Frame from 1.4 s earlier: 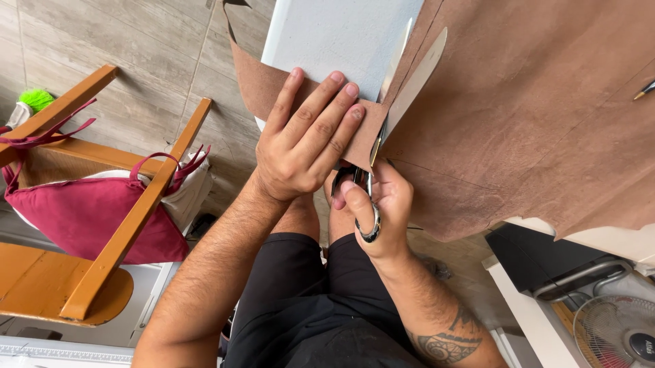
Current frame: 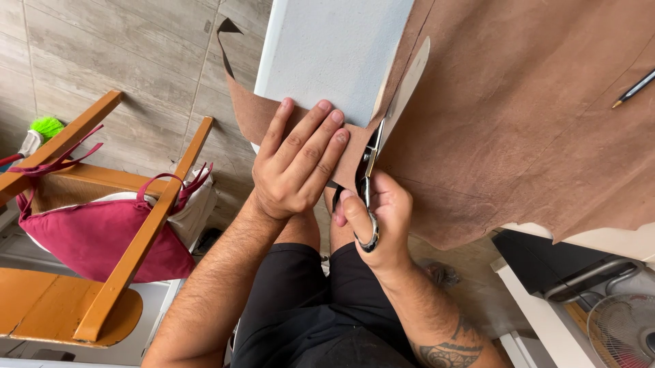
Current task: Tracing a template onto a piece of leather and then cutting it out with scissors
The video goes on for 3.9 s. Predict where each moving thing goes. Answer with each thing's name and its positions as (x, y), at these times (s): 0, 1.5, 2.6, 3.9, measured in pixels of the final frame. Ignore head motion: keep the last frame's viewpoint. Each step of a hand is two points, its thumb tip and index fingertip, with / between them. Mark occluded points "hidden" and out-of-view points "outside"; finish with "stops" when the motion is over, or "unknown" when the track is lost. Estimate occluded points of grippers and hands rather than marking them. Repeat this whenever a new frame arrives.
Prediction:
large metal scissors: (370, 158) (376, 143) (383, 123) (383, 124)
brown leather hide: (522, 118) (548, 93) (552, 73) (579, 60)
left hand: (330, 157)/(345, 132) (378, 95)/(363, 78) (375, 90)/(352, 85) (407, 30)/(388, 9)
right hand: (344, 192)/(345, 206) (351, 178)/(353, 185) (359, 160)/(358, 159) (360, 162)/(358, 150)

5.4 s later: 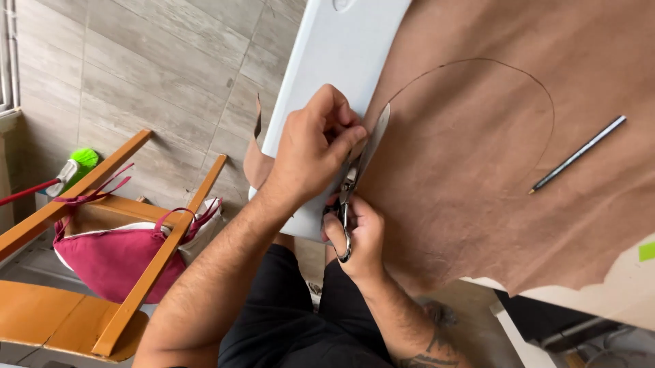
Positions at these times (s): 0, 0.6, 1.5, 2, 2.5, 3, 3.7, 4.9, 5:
large metal scissors: (350, 182) (356, 169) (362, 158) (357, 164) (361, 148) (358, 151) (306, 291) outside outside
brown leather hide: (512, 128) (510, 126) (515, 129) (512, 129) (509, 132) (509, 131) (527, 136) stops
left hand: (362, 131)/(345, 122) (361, 129)/(339, 127) (363, 125)/(338, 125) (366, 125)/(343, 121) (379, 91)/(362, 80) (381, 96)/(359, 85) (279, 134)/(255, 109) outside/(39, 361) (31, 355)/(37, 339)
right hand: (325, 213)/(324, 207) (329, 196)/(329, 189) (335, 182)/(335, 176) (329, 187)/(328, 182) (332, 172)/(331, 164) (328, 173)/(329, 165) (293, 319)/(293, 301) outside outside

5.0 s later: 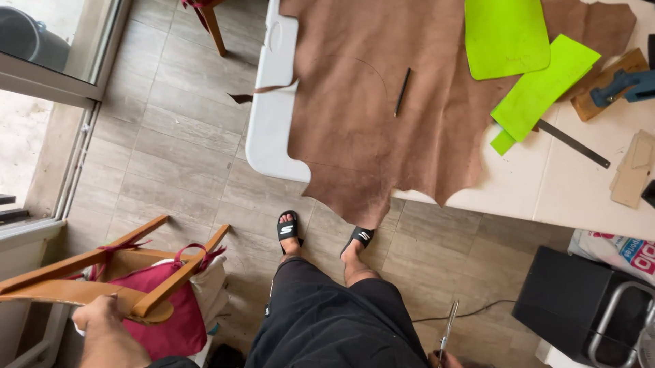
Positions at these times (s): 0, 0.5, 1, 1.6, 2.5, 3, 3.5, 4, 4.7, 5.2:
large metal scissors: (445, 337) (529, 316) (518, 250) (451, 193) (424, 154) (404, 190) (439, 154) (439, 149) (332, 232) (328, 216)
brown leather hide: (391, 97) (391, 97) (391, 97) (391, 97) (391, 97) (370, 130) (366, 129) (356, 133) (349, 143) (350, 145)
wooden chair with red cushion: (152, 291) (210, 280) (256, 268) (292, 245) (237, 202) stops
left hand: (88, 308)/(91, 304) (240, 319)/(237, 312) outside/(273, 361) (300, 207)/(301, 190) (280, 136)/(285, 108) (290, 146)/(299, 147) (323, 139)/(343, 116) (339, 154)/(349, 125) (333, 197)/(359, 185) (344, 189)/(353, 191)
right hand: (428, 351)/(431, 352) (517, 322)/(514, 327) (511, 264)/(510, 262) (441, 203)/(455, 186) (411, 164)/(431, 146) (386, 187)/(404, 184) (417, 155)/(441, 155) (431, 141)/(454, 140) (318, 237)/(323, 229) (313, 217)/(318, 211)

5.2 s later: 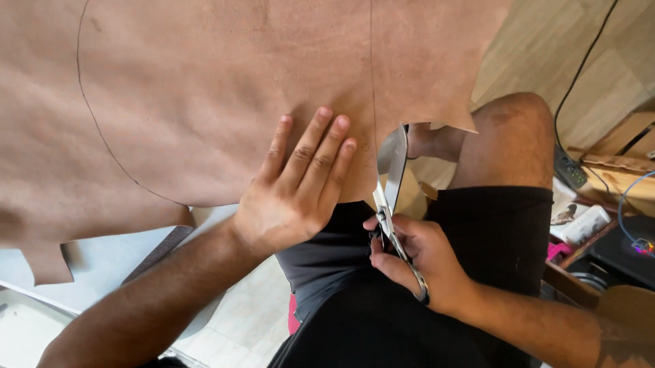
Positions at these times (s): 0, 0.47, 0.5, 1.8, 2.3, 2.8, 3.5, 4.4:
large metal scissors: (385, 217) (379, 206) (379, 206) (380, 207) (380, 209) (382, 208) (383, 204) (385, 176)
brown leather hide: (235, 92) (251, 111) (251, 115) (260, 125) (267, 126) (265, 124) (265, 119) (266, 97)
left hand: (336, 169)/(353, 143) (342, 179)/(362, 170) (345, 177)/(361, 170) (349, 185)/(366, 173) (352, 183)/(364, 174) (350, 186)/(367, 175) (348, 192)/(369, 177) (346, 201)/(365, 185)
right hand: (374, 258)/(365, 234) (364, 241)/(359, 224) (364, 241)/(360, 224) (363, 237)/(361, 230) (365, 239)/(362, 234) (364, 233)/(361, 224) (363, 226)/(364, 225) (356, 216)/(360, 213)

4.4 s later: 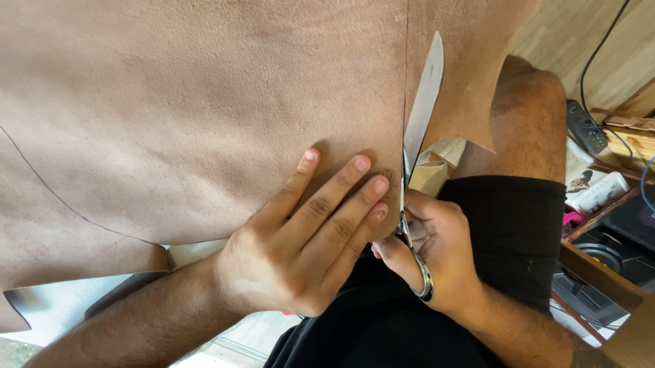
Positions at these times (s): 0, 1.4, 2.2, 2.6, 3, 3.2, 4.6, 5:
large metal scissors: (405, 184) (408, 162) (406, 163) (408, 146) (405, 151) (403, 150) (412, 124) (409, 128)
brown leather hide: (241, 112) (244, 106) (241, 98) (236, 89) (234, 85) (233, 78) (217, 76) (218, 68)
left hand: (361, 240)/(385, 210) (358, 246)/(380, 218) (355, 250)/(379, 220) stops
right hand: (370, 235)/(374, 230) (371, 223)/(378, 214) (359, 224)/(371, 213) (371, 198)/(368, 193) (369, 200)/(379, 211) (365, 208)/(377, 208) (386, 188)/(370, 171) (375, 178)/(375, 179)

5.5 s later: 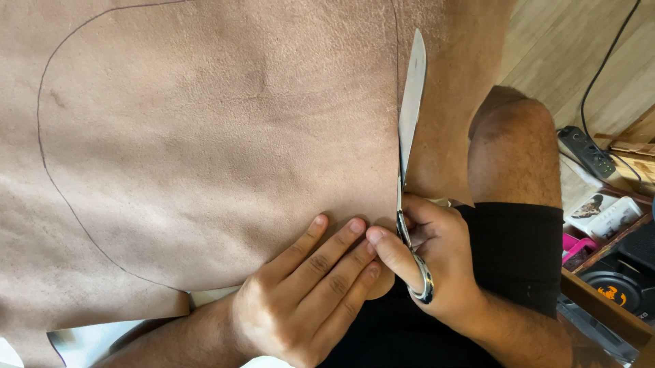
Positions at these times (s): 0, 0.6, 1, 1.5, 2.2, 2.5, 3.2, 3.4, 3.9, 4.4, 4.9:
large metal scissors: (401, 186) (403, 172) (405, 173) (402, 177) (405, 152) (407, 157) (405, 156) (409, 142) (406, 143) (408, 140) (410, 131)
brown leather hide: (246, 143) (246, 138) (246, 140) (242, 138) (234, 138) (235, 136) (238, 138) (235, 136) (237, 133) (238, 133) (233, 135)
left hand: (366, 286)/(377, 265) (363, 287)/(376, 269) (366, 285)/(375, 272) (364, 286)/(373, 269) (361, 291)/(378, 272) (361, 293)/(377, 274) (363, 291)/(375, 273) (356, 295)/(376, 276) (355, 297)/(377, 275) (353, 297)/(379, 275) (360, 294)/(379, 276)
right hand: (372, 227)/(382, 240) (378, 215)/(400, 234) (377, 213)/(384, 219) (374, 218)/(388, 232) (381, 198)/(401, 216) (382, 199)/(401, 219) (378, 198)/(401, 218) (382, 187)/(404, 204) (382, 184)/(381, 191) (381, 185)/(394, 201) (386, 170)/(391, 184)

